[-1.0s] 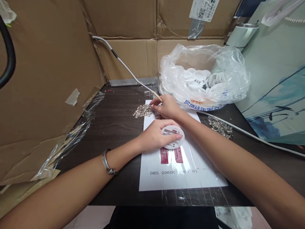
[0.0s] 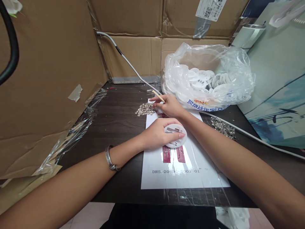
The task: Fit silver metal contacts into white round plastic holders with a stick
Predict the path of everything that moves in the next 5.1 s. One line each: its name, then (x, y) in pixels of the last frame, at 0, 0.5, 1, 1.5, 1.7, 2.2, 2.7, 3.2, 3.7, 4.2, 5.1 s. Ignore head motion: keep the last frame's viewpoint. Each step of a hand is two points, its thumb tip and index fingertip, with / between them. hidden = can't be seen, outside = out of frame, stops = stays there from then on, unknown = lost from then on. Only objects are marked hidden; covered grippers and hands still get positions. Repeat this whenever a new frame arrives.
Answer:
white round plastic holder: (175, 135) (172, 125) (171, 118) (170, 116) (170, 116) (168, 116) (163, 113) (164, 113) (164, 113) (167, 115) (170, 118)
thin wooden stick: (160, 97) (207, 99) (206, 113) (204, 113) (203, 114) (199, 112) (187, 115) (181, 118) (202, 107) (200, 110) (200, 113)
small silver metal contact: hidden (182, 106) (182, 110) (177, 109) (176, 110) (176, 113) (173, 121) (175, 116) (177, 111) (178, 108) (178, 111)
left hand: (184, 135)/(183, 134) (178, 118)/(183, 116) (167, 106)/(180, 108) (171, 105)/(177, 111) (173, 107)/(175, 114) (168, 99)/(178, 113) (158, 94)/(173, 108) (158, 95)/(174, 109) (158, 95)/(174, 108) (162, 97)/(178, 110) (168, 101)/(177, 113)
right hand: (153, 105)/(148, 102) (183, 103)/(186, 105) (185, 108)/(182, 108) (179, 111)/(181, 107) (179, 112)/(177, 112) (177, 112)/(177, 113) (175, 122)/(173, 121) (175, 121)/(179, 126) (181, 108)/(182, 111) (180, 107)/(181, 111) (179, 111)/(184, 115)

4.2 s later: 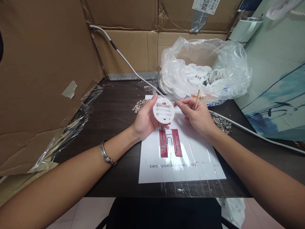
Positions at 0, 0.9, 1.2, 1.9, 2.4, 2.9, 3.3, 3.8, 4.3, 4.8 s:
white round plastic holder: (163, 111) (166, 113) (168, 112) (171, 113) (171, 113) (169, 114) (167, 115) (163, 115) stops
small silver metal contact: (175, 104) (175, 106) (174, 106) (174, 105) (174, 106) (175, 109) (172, 110) hidden hidden hidden
left hand: (157, 92)/(174, 105) (164, 96)/(174, 108) (166, 97)/(173, 107) (172, 104)/(175, 109) (171, 105)/(176, 108) (168, 103)/(178, 107) (174, 110)/(175, 110) (176, 112)/(172, 110) (174, 110)/(172, 109) (173, 107)/(172, 109)
right hand: (177, 103)/(178, 106) (175, 106)/(181, 110) (173, 107)/(177, 110) (174, 106)/(178, 109) (174, 105)/(179, 107) (174, 109)/(184, 111) (171, 112)/(180, 113) (200, 87)/(187, 105) (181, 102)/(181, 106) (178, 103)/(180, 106)

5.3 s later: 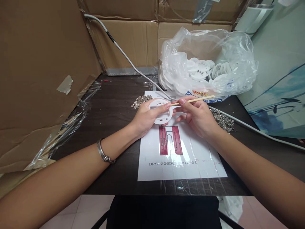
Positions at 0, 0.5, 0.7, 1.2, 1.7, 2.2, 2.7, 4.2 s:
left hand: (174, 104)/(173, 105) (170, 101)/(168, 105) (172, 104)/(171, 105) (172, 105)/(170, 105) (173, 104)/(172, 103) (171, 104)/(171, 104) (170, 102)/(171, 104) (167, 101)/(170, 106)

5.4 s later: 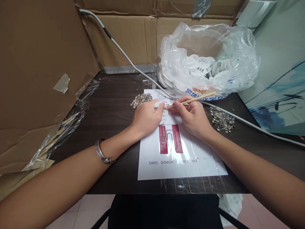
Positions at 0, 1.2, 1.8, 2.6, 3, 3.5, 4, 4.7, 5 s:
thin wooden stick: (192, 101) (192, 103) (192, 102) (191, 102) (191, 102) (191, 102) (191, 101) (214, 92) (216, 91)
left hand: (165, 103)/(161, 114) (163, 102)/(160, 113) (163, 102)/(162, 112) (163, 102)/(161, 112) (163, 103)/(162, 113) (163, 103)/(162, 112) (163, 103)/(160, 113) (161, 101)/(155, 115) (159, 100)/(159, 111)
right hand: (172, 100)/(175, 106) (173, 103)/(171, 108) (173, 101)/(172, 107) (172, 103)/(173, 109) (172, 102)/(172, 108) (172, 103)/(173, 108) (172, 102)/(172, 107) (199, 89)/(186, 98) (206, 99)/(204, 103)

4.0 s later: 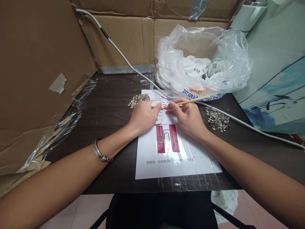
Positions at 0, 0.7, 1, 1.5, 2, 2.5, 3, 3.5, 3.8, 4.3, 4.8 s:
white round plastic holder: (155, 111) (157, 111) (156, 112) (161, 100) (158, 104) (157, 110) (159, 111) (164, 112) (165, 109) (166, 109) (164, 112)
thin wooden stick: (187, 102) (208, 93) (211, 92) (217, 96) (215, 96) (214, 92) (215, 90) (198, 98) (193, 103) stops
small silver metal contact: hidden hidden hidden hidden (207, 108) (203, 104) (192, 91) (173, 102) (170, 101) (170, 102) (170, 104)
left hand: (160, 103)/(157, 114) (158, 101)/(152, 115) (156, 101)/(156, 112) (169, 101)/(165, 97) (170, 99)/(164, 107) (171, 103)/(161, 111) (172, 103)/(164, 112) (163, 100)/(167, 106) (163, 101)/(166, 103) (163, 102)/(164, 105) (164, 102)/(162, 107)
right hand: (169, 103)/(169, 107) (194, 90)/(183, 99) (202, 100)/(200, 104) (215, 110)/(211, 112) (210, 107)/(209, 110) (206, 104)/(206, 107) (192, 91)/(192, 93) (175, 99)/(174, 101) (172, 104)/(169, 101) (172, 104)/(170, 104) (171, 105)/(171, 107)

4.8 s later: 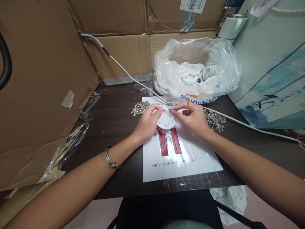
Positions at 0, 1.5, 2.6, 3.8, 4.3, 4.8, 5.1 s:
small silver metal contact: (170, 110) (168, 113) (169, 114) (161, 111) stops
left hand: (164, 109)/(163, 113) (169, 110)/(166, 112) (169, 111)/(166, 113) (168, 113)/(168, 113) stops
right hand: (171, 111)/(171, 113) (168, 113)/(174, 110) (169, 114)/(173, 115) (172, 107)/(177, 110) (173, 108)/(175, 110) stops

